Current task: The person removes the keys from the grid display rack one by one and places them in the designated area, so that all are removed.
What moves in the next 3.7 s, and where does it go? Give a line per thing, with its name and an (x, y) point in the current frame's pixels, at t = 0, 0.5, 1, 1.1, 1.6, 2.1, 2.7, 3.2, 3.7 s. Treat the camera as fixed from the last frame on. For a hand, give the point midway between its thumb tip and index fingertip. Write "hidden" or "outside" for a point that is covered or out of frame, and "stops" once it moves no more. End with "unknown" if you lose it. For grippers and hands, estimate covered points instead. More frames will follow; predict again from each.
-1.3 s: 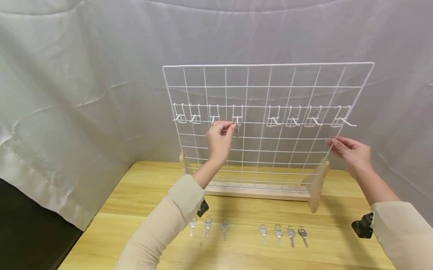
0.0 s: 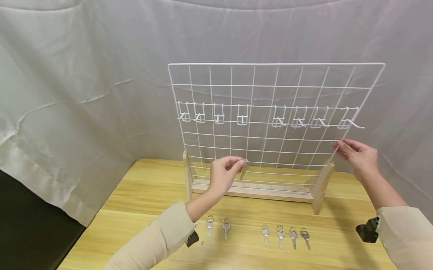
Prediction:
silver key with ring: (244, 170) (244, 195) (247, 214) (247, 217) (248, 232) stops
left hand: (245, 162) (245, 187) (246, 206) (246, 209) (247, 223) (246, 224) stops

